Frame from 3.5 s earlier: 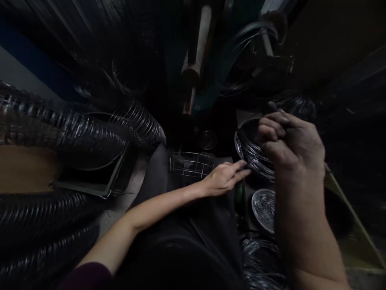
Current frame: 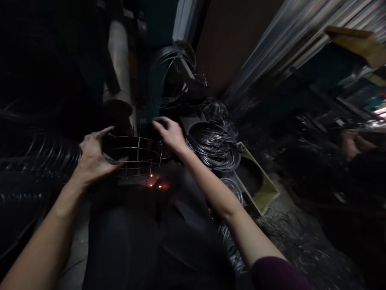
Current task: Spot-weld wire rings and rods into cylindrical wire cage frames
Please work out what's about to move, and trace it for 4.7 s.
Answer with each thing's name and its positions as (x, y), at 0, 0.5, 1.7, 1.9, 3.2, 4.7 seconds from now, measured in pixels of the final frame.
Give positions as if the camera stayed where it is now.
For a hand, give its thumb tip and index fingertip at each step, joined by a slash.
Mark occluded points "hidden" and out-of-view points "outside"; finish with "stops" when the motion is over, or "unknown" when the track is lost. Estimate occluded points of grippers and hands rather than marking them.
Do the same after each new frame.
round wire basket frame: (134, 158) (134, 163) (134, 163) (134, 163) (129, 160) (156, 221)
curved steel wire: hidden hidden (172, 160) (174, 152) (129, 144) (156, 164)
left hand: (126, 162)/(107, 128) (106, 201)/(86, 188) (179, 158)/(186, 158) (141, 178)/(128, 156) (107, 166)/(104, 149) (141, 246)/(145, 209)
right hand: (155, 125)/(154, 126) (214, 165)/(211, 164) (178, 199)/(177, 199) (172, 173)/(171, 168) (121, 119)/(132, 122) (161, 183)/(160, 175)

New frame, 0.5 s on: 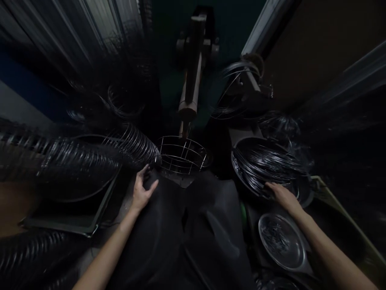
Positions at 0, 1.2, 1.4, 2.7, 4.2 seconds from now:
round wire basket frame: (183, 156) (183, 156) (183, 156) (180, 154) (189, 215)
curved steel wire: hidden (219, 165) (223, 158) (185, 141) (203, 164)
left hand: (157, 180)/(148, 166) (229, 164)/(235, 168) (189, 170)/(183, 150) (165, 154)/(166, 141) (174, 228)/(184, 199)
right hand: (267, 190)/(263, 188) (216, 204)/(214, 205) (217, 176)/(215, 173) (185, 120)/(191, 124) (204, 182)/(204, 175)

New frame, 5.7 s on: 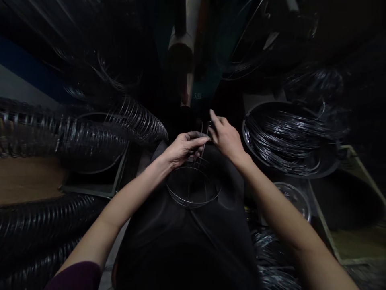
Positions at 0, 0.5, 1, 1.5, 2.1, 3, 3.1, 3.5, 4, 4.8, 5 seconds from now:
round wire basket frame: (193, 184) (187, 186) (188, 181) (187, 154) (185, 129) (184, 119) (184, 122) (185, 122) (179, 120) (179, 120) (181, 125)
curved steel wire: (206, 139) (209, 145) (212, 145) (203, 104) (199, 88) (196, 93) (196, 94) (195, 96) (195, 98) (194, 101) (193, 101)
left hand: (212, 138)/(208, 139) (214, 132)/(213, 140) (181, 198)/(190, 188) (183, 159)/(182, 133) (182, 134)/(179, 117) (179, 120)/(174, 102) (178, 120)/(173, 103) (174, 123)/(170, 106) (169, 120)/(164, 104) (168, 120)/(164, 104) (170, 127)/(167, 109)
right hand: (210, 131)/(207, 118) (191, 179)/(187, 177) (188, 186)/(191, 184) (188, 124)/(194, 123) (185, 99)/(195, 100) (182, 87)/(192, 89) (181, 88)/(191, 91) (187, 76)/(199, 84) (178, 83)/(190, 84) (183, 80)/(194, 81) (190, 72)/(198, 75)

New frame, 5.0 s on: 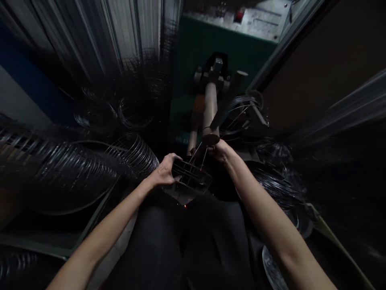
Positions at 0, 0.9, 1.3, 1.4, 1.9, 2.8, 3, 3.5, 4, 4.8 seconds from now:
round wire basket frame: (191, 174) (201, 230) outside outside outside (188, 289) (190, 287) (183, 283) (169, 280) (177, 274)
curved steel wire: (203, 156) (221, 192) (215, 204) (211, 199) (201, 193) (201, 194) (197, 190) (204, 172) (183, 184) (197, 174)
left hand: (179, 173)/(180, 158) (194, 192)/(187, 201) (196, 195)/(190, 203) (192, 196)/(190, 197) (186, 193)/(189, 189) (186, 192)/(189, 189) (183, 194)/(187, 188) (186, 173)/(186, 170) (155, 170)/(155, 169) (181, 176)/(185, 171)
right hand: (203, 135)/(208, 139) (232, 201)/(221, 186) (221, 212)/(215, 204) (217, 211)/(210, 199) (209, 202)/(202, 189) (209, 202)/(201, 190) (207, 200)/(197, 187) (206, 175)/(198, 173) (195, 204)/(183, 199) (206, 184)/(196, 170)

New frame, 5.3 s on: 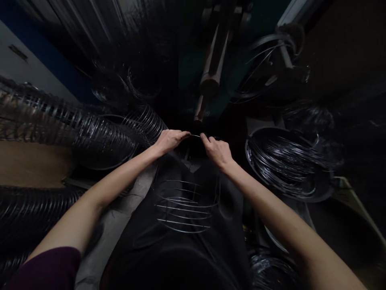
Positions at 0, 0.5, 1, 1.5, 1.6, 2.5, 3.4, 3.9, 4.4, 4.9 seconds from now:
round wire basket frame: (185, 208) (192, 199) (190, 196) (187, 194) (188, 194) (188, 192) (192, 202) (178, 180) (189, 154) (179, 144)
curved steel wire: (201, 136) (208, 121) (206, 119) (206, 119) (207, 120) (214, 125) (216, 130) (243, 142) (233, 135) (209, 136)
left hand: (186, 138)/(189, 133) (193, 120)/(193, 119) (191, 119)/(192, 118) (190, 120)/(192, 119) (192, 120)/(191, 119) (188, 119)/(185, 120) (153, 140)/(157, 140) unknown
right hand: (209, 144)/(201, 134) (213, 127)/(209, 123) (213, 126)/(208, 122) (212, 126)/(207, 122) (210, 125)/(206, 122) (217, 129)/(216, 138) (222, 143)/(219, 149) (240, 164)/(236, 156) unknown

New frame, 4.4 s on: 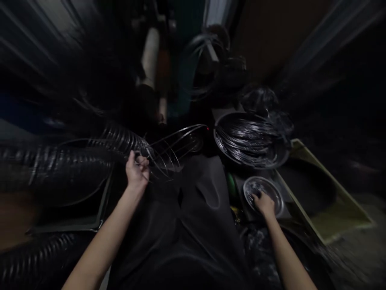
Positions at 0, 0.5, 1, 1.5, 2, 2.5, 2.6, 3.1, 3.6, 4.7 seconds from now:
round wire basket frame: (158, 160) (142, 154) (132, 145) (133, 147) (133, 147) (133, 149) (135, 149) (128, 143) (137, 156) (142, 163)
curved steel wire: (192, 130) (169, 138) (160, 132) (157, 134) (156, 133) (154, 133) (155, 132) (144, 132) (166, 174) (167, 134)
small metal piece: hidden (243, 180) (165, 130) (158, 128) (158, 126) (157, 126) hidden hidden hidden hidden
left hand: (131, 150)/(137, 156) (121, 148)/(131, 152) (113, 145)/(123, 149) (114, 145)/(124, 150) (114, 144)/(125, 148) (113, 141)/(122, 146) (112, 140)/(121, 145) (103, 135)/(115, 139) (143, 175)/(148, 176) (117, 156)/(127, 162)

